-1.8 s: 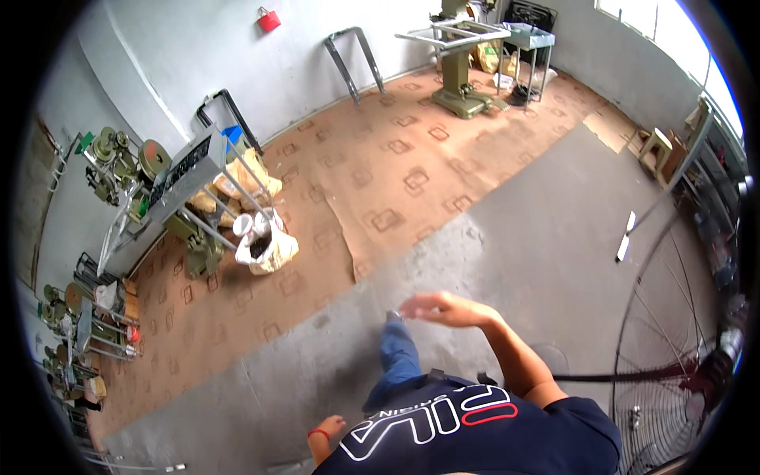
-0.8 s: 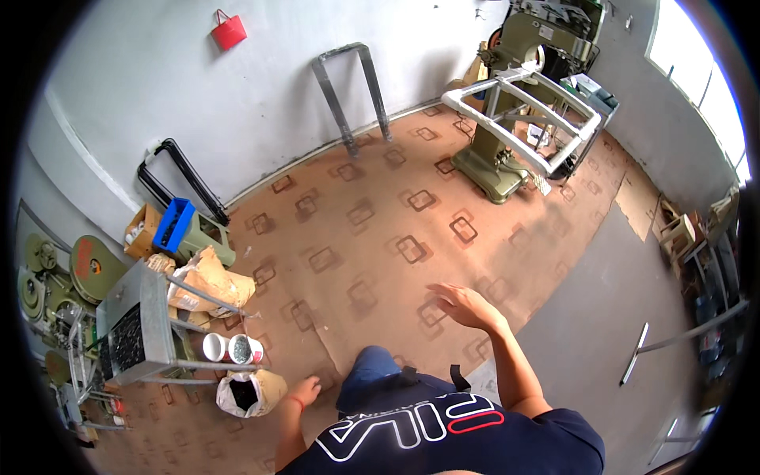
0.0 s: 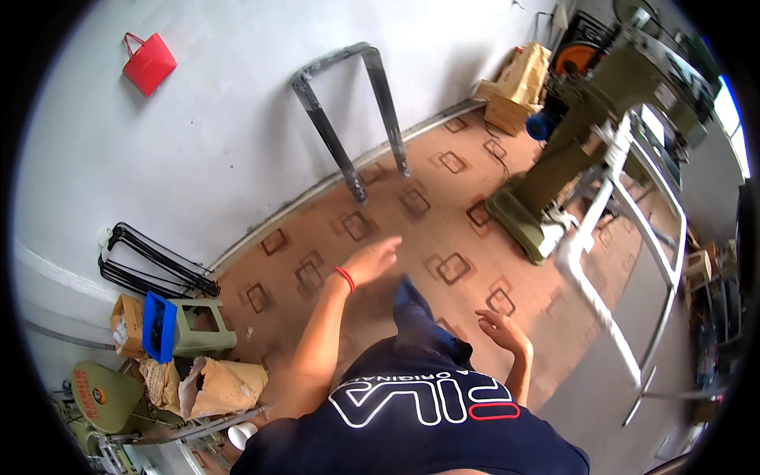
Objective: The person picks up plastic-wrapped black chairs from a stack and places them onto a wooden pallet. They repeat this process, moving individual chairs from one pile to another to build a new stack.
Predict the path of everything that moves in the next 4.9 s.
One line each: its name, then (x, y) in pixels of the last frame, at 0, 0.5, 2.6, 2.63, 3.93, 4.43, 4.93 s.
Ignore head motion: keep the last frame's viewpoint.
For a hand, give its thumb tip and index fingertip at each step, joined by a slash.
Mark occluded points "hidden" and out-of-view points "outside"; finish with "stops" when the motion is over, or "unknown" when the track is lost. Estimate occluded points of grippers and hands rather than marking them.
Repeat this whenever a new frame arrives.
plastic-wrapped black chair frame bundle: (337, 59) (337, 59) (354, 98) (356, 97) (275, 234) outside outside
left hand: (391, 260)/(395, 242) (315, 244)/(313, 242) (345, 94)/(344, 94) (346, 93)/(344, 93) (282, 248)/(263, 252) outside outside
right hand: (482, 322)/(480, 309) (415, 116)/(410, 115) (360, 85)/(365, 88) (362, 84)/(366, 87) (239, 214)/(249, 204) outside/(253, 474) outside

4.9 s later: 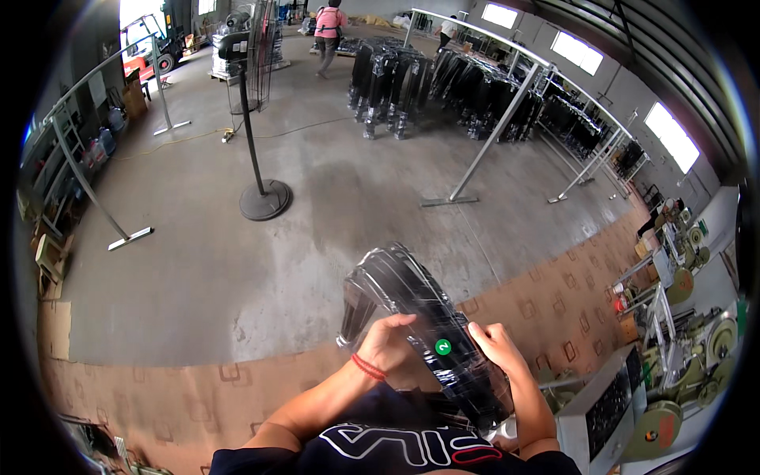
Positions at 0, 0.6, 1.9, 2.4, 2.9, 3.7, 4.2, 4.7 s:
plastic-wrapped black chair frame bundle: (432, 332) (400, 154) (351, 59) (342, 44) (332, 34) (341, 29) (348, 27) (352, 29)
left hand: (413, 319)/(422, 309) (387, 150)/(391, 151) (345, 59)/(348, 62) (336, 43)/(338, 46) (329, 34)/(331, 36) (338, 30)/(340, 32) (346, 29)/(347, 29) (349, 30)/(350, 30)
right hand: (470, 328)/(480, 347) (422, 152)/(432, 169) (364, 61)/(367, 66) (351, 48)/(353, 52) (341, 37)/(343, 40) (347, 33)/(347, 35) (353, 30)/(353, 32) (357, 30)/(357, 32)

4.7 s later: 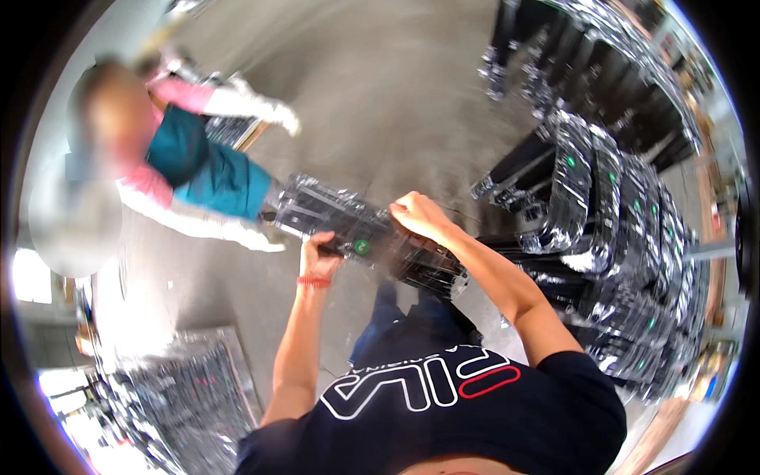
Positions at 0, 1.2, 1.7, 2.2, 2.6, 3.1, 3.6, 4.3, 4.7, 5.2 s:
plastic-wrapped black chair frame bundle: (362, 234) (310, 175) (310, 175) (310, 175) (310, 175) (310, 175) hidden hidden hidden hidden
plastic-wrapped black chair frame bundle: (570, 176) (570, 176) (560, 168) (565, 168) (561, 163) (533, 151) (493, 132) (354, 76) (277, 61) (257, 53)
left hand: (330, 233)/(327, 224) (383, 214)/(397, 204) (553, 201)/(534, 184) (550, 193)/(550, 200) (539, 184)/(539, 191) (518, 172)/(523, 182) (487, 163)/(489, 179) (366, 111)/(375, 125) (298, 94)/(309, 100) (272, 83)/(279, 88)
right hand: (393, 207)/(402, 218) (535, 230)/(531, 225) (571, 196)/(577, 196) (563, 192)/(564, 197) (556, 183)/(559, 190) (538, 172)/(533, 171) (506, 159)/(499, 161) (392, 104)/(391, 106) (309, 77)/(309, 80) (281, 70)/(280, 71)

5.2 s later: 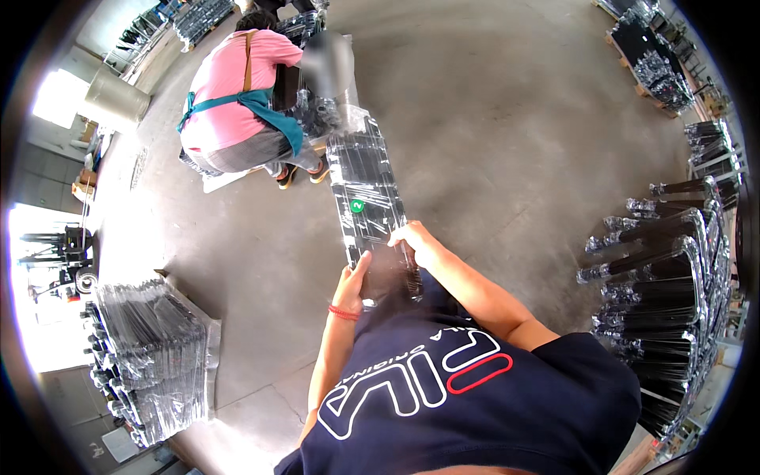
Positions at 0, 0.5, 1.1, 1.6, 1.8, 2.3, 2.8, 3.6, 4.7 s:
plastic-wrapped black chair frame bundle: (369, 208) (366, 197) (345, 242) (442, 307) (489, 433) hidden hidden hidden hidden
plastic-wrapped black chair frame bundle: outside outside outside outside outside outside (509, 468) (498, 428) (285, 146)
left hand: (367, 255)/(375, 258) (368, 242)/(377, 248) (343, 257)/(356, 258) (406, 285)/(411, 264) (526, 420)/(533, 409) outside (510, 470)/(512, 469) (497, 424)/(510, 419) (289, 164)/(299, 150)
right hand: (392, 238)/(391, 240) (391, 225)/(391, 227) (368, 256)/(377, 247) (515, 455)/(520, 451) outside outside outside/(488, 473) (494, 446)/(492, 435) (324, 162)/(335, 166)

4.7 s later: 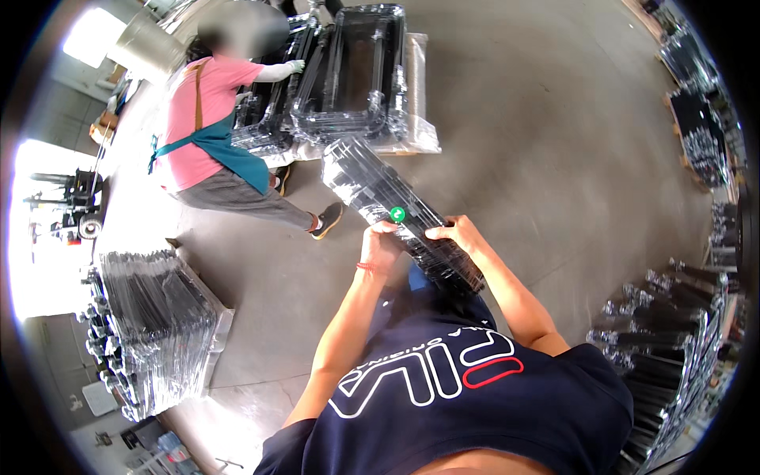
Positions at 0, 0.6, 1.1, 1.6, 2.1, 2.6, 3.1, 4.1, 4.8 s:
plastic-wrapped black chair frame bundle: (401, 216) (376, 178) (400, 186) (468, 289) hidden hidden hidden hidden hidden
plastic-wrapped black chair frame bundle: outside outside outside outside outside outside outside outside (492, 377)
left hand: (392, 225)/(401, 207) (369, 188)/(377, 171) (375, 167)/(378, 165) (482, 307)/(504, 304) outside outside outside outside (471, 389)/(471, 372)
right hand: (432, 232)/(434, 231) (404, 189)/(418, 193) (420, 237)/(429, 206) (451, 447)/(458, 442) outside outside outside outside (505, 378)/(499, 376)

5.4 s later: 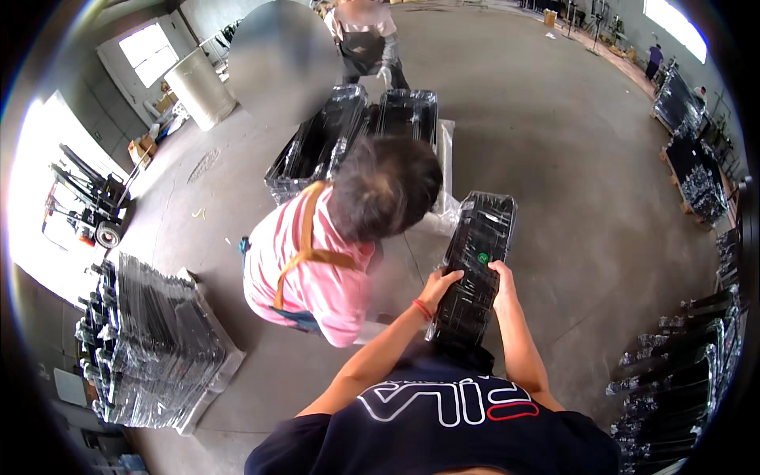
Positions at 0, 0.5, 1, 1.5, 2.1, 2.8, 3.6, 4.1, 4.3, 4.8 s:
plastic-wrapped black chair frame bundle: (475, 267) (477, 166) hidden hidden hidden hidden hidden hidden hidden hidden
plastic-wrapped black chair frame bundle: hidden hidden hidden hidden hidden hidden outside (596, 444) (590, 377) (555, 274)
left hand: (459, 274)/(461, 273) (459, 175)/(463, 167) (639, 334)/(643, 330) outside unknown
right hand: (491, 264)/(487, 267) (500, 155)/(492, 165) (555, 423)/(549, 418) outside unknown

